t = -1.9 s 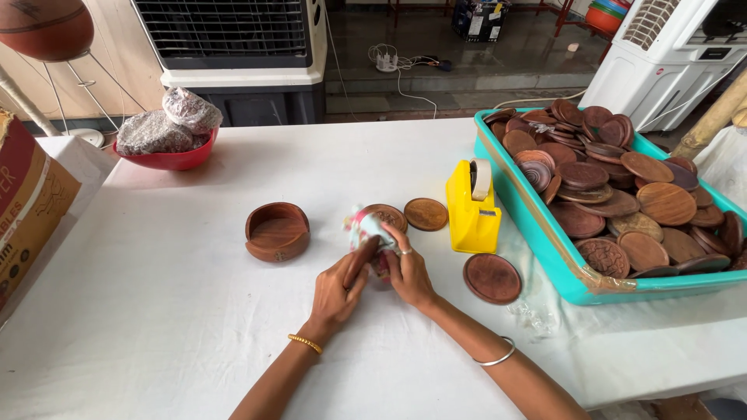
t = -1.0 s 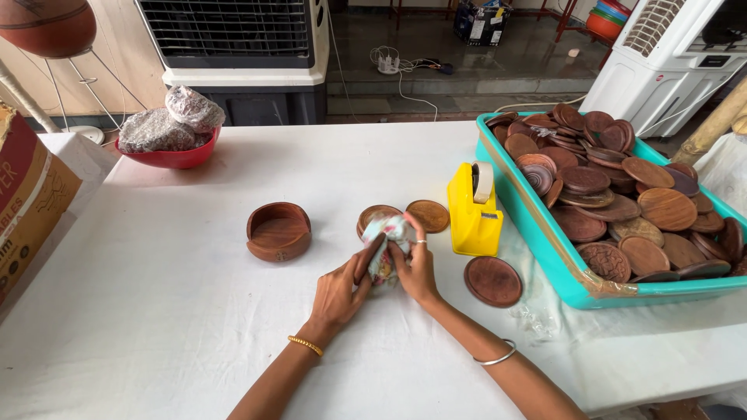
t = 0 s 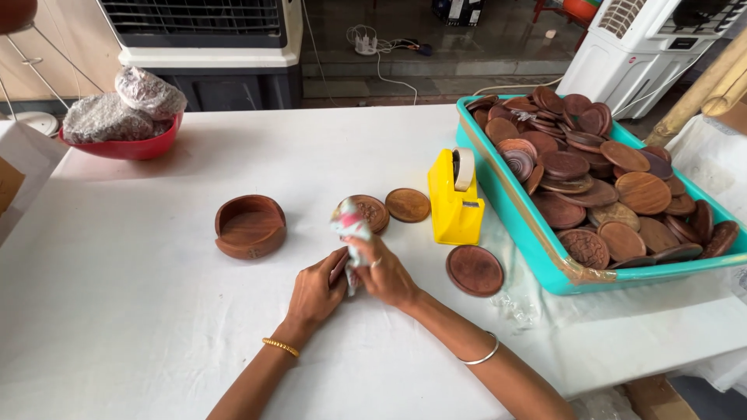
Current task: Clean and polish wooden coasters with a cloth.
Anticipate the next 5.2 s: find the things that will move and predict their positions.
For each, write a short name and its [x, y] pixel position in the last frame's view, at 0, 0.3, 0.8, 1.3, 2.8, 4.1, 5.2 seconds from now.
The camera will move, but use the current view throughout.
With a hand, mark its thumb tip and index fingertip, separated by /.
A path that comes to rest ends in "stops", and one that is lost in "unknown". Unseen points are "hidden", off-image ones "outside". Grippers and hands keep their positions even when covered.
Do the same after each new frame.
dark round wooden coaster: [340, 268] [345, 271] [351, 257] [345, 270] [348, 258] hidden [346, 268]
floral polishing cloth: [353, 233] [345, 251] [367, 235] [350, 242] [363, 257] [328, 253] [353, 255]
left hand: [344, 278]/[347, 250] [344, 280]/[349, 270] [355, 275]/[354, 247] [344, 280]/[356, 258] [354, 266]/[351, 253] [346, 277]/[345, 264] [355, 271]/[356, 255]
right hand: [355, 258]/[354, 239] [349, 266]/[340, 254] [368, 245]/[370, 227] [355, 263]/[350, 242] [368, 251]/[371, 227] [350, 282]/[322, 277] [367, 257]/[359, 244]

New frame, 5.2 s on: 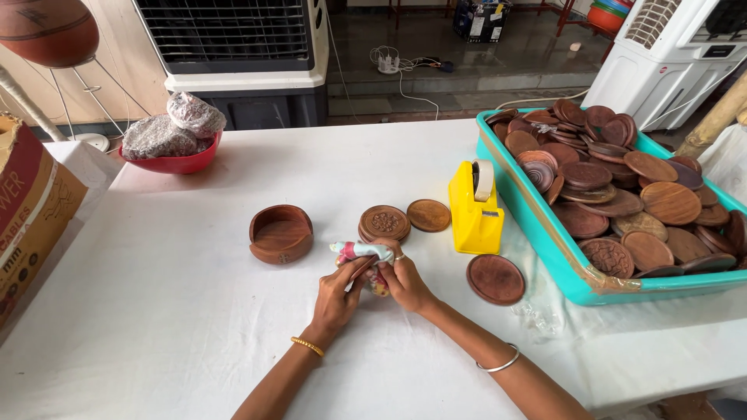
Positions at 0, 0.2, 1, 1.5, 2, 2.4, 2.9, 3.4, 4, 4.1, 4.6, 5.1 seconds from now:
floral polishing cloth: [365, 258] [370, 263] [376, 260] [362, 256] [374, 259] [346, 253] [373, 263] [359, 261] [354, 248] [350, 250] [363, 247] [366, 259]
left hand: [367, 272]/[369, 257] [357, 263]/[359, 252] [371, 271]/[368, 256] [358, 285]/[360, 279] [369, 275]/[368, 258] [359, 288]/[357, 283] [370, 274]/[369, 253] [362, 285]/[364, 274] [358, 282]/[359, 274] [357, 284]/[360, 278] [367, 275]/[368, 257] [374, 278]/[377, 252]
right hand: [379, 260]/[371, 247] [377, 259]/[370, 256] [384, 254]/[381, 237] [363, 285]/[350, 282] [382, 254]/[377, 240] [357, 279]/[343, 273] [382, 255]/[379, 243] [375, 268]/[359, 258] [369, 276]/[351, 266] [371, 278]/[344, 273] [380, 263]/[372, 239] [380, 262]/[372, 242]

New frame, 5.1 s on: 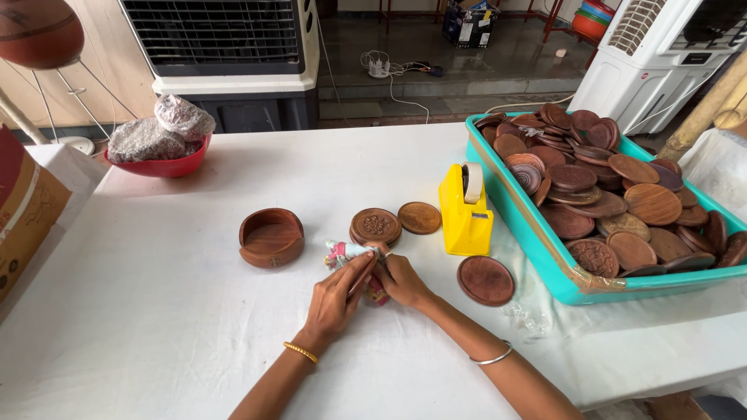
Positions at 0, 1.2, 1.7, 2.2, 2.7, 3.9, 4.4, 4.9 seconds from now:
dark round wooden coaster: [363, 273] hidden [350, 265] [348, 276] hidden [350, 293] [361, 290] [374, 288]
floral polishing cloth: [360, 260] [337, 258] [362, 262] [352, 260] [346, 246] [346, 253] [357, 253] [373, 283]
left hand: [367, 279]/[370, 253] [351, 285]/[352, 277] [354, 274]/[359, 247] [357, 277]/[358, 260] [353, 276]/[353, 264] [317, 262]/[345, 258] [336, 258]/[363, 272] [378, 284]/[382, 283]
right hand: [373, 263]/[365, 243] [361, 277]/[338, 269] [372, 257]/[368, 239] [368, 262]/[355, 246] [362, 271]/[349, 262] [343, 293]/[338, 281] [339, 290]/[336, 256] [373, 245]/[373, 242]

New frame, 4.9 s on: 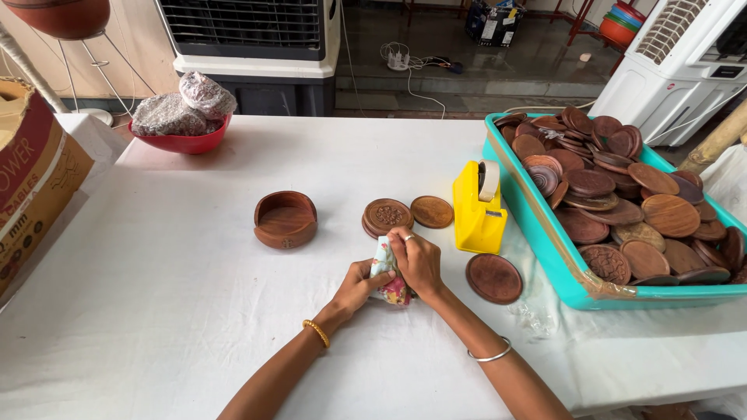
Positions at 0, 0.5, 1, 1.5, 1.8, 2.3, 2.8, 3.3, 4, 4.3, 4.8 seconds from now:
dark round wooden coaster: [388, 278] [381, 277] [376, 277] [364, 272] [381, 269] [370, 278] [389, 277] [371, 283] [370, 273] [370, 268] [373, 260]
floral polishing cloth: [388, 273] [370, 251] [392, 254] [386, 253] [363, 247] [369, 252] [401, 239] [382, 252] [375, 259] [384, 258] [384, 252]
left hand: [392, 274]/[396, 274] [365, 256]/[376, 260] [368, 256]/[382, 257] [338, 247]/[374, 249] [338, 249]/[359, 245] [341, 249]/[374, 247] [400, 289]/[400, 274] [381, 288]/[378, 270] [374, 291]/[372, 282] [371, 276]/[376, 260] [366, 285]/[368, 274]
right hand: [391, 235]/[390, 233] [354, 289]/[354, 242] [384, 248]/[389, 224] [368, 268]/[369, 229] [358, 294]/[347, 261] [361, 295]/[353, 260] [414, 229]/[416, 222] [365, 294]/[367, 266] [361, 295]/[356, 269] [385, 261]/[386, 239] [371, 282]/[363, 268]

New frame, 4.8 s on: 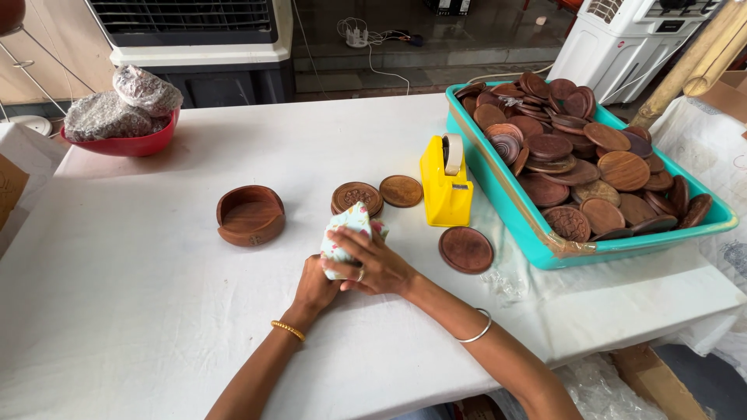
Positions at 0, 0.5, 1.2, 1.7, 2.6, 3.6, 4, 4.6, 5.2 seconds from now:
dark round wooden coaster: [340, 245] [343, 236] [344, 240] [338, 262] [337, 255] [341, 251] [334, 258] [322, 251] [334, 250]
floral polishing cloth: [348, 236] [354, 248] [350, 236] [346, 225] [344, 241] [347, 238] [331, 231] [339, 247] [336, 233]
left hand: [338, 271]/[338, 260] [342, 250]/[342, 231] [344, 258]/[345, 234] [343, 265]/[344, 256] [337, 265]/[342, 253] [343, 256]/[344, 235] [337, 261]/[337, 243] [321, 232]/[312, 221] [300, 225]/[345, 215]
right hand: [339, 268]/[327, 255] [361, 229]/[357, 214] [364, 228]/[360, 212] [352, 242]/[335, 234] [349, 247]/[339, 227] [354, 240]/[350, 216] [352, 243]/[344, 221] [342, 270]/[341, 245] [336, 257]/[329, 238]

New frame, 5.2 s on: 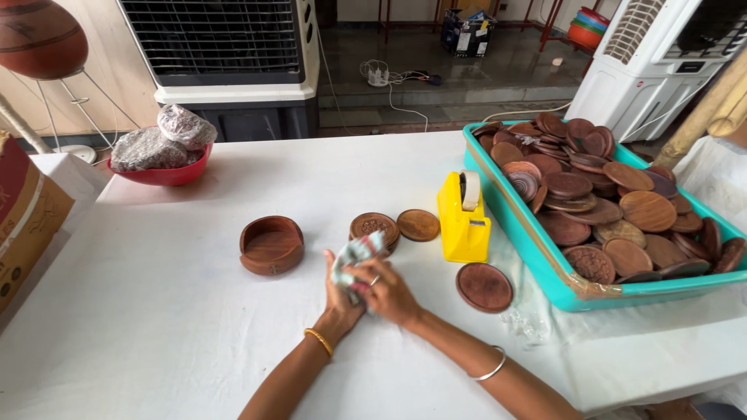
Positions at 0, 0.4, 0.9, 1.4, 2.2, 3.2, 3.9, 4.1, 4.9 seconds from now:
dark round wooden coaster: [353, 275] [360, 275] [368, 272] [370, 272] [361, 267] [361, 270] [371, 269] [379, 293] [383, 277]
floral polishing cloth: [356, 259] [360, 269] [362, 294] [362, 295] [369, 300] [371, 295] [391, 260] [380, 285] [381, 286]
left hand: [321, 250]/[365, 241] [327, 254]/[374, 247] [335, 251]/[375, 242] [337, 253]/[380, 253] [330, 252]/[373, 254] [324, 255]/[371, 256] [374, 289]/[380, 266] [386, 301]/[392, 286] [382, 296]/[390, 289]
right hand: [354, 283]/[349, 263] [365, 292]/[350, 279] [363, 305]/[364, 289] [364, 302]/[355, 277] [367, 305]/[355, 285] [368, 312]/[362, 294] [390, 272]/[383, 237] [381, 292]/[363, 276] [376, 295]/[355, 292]

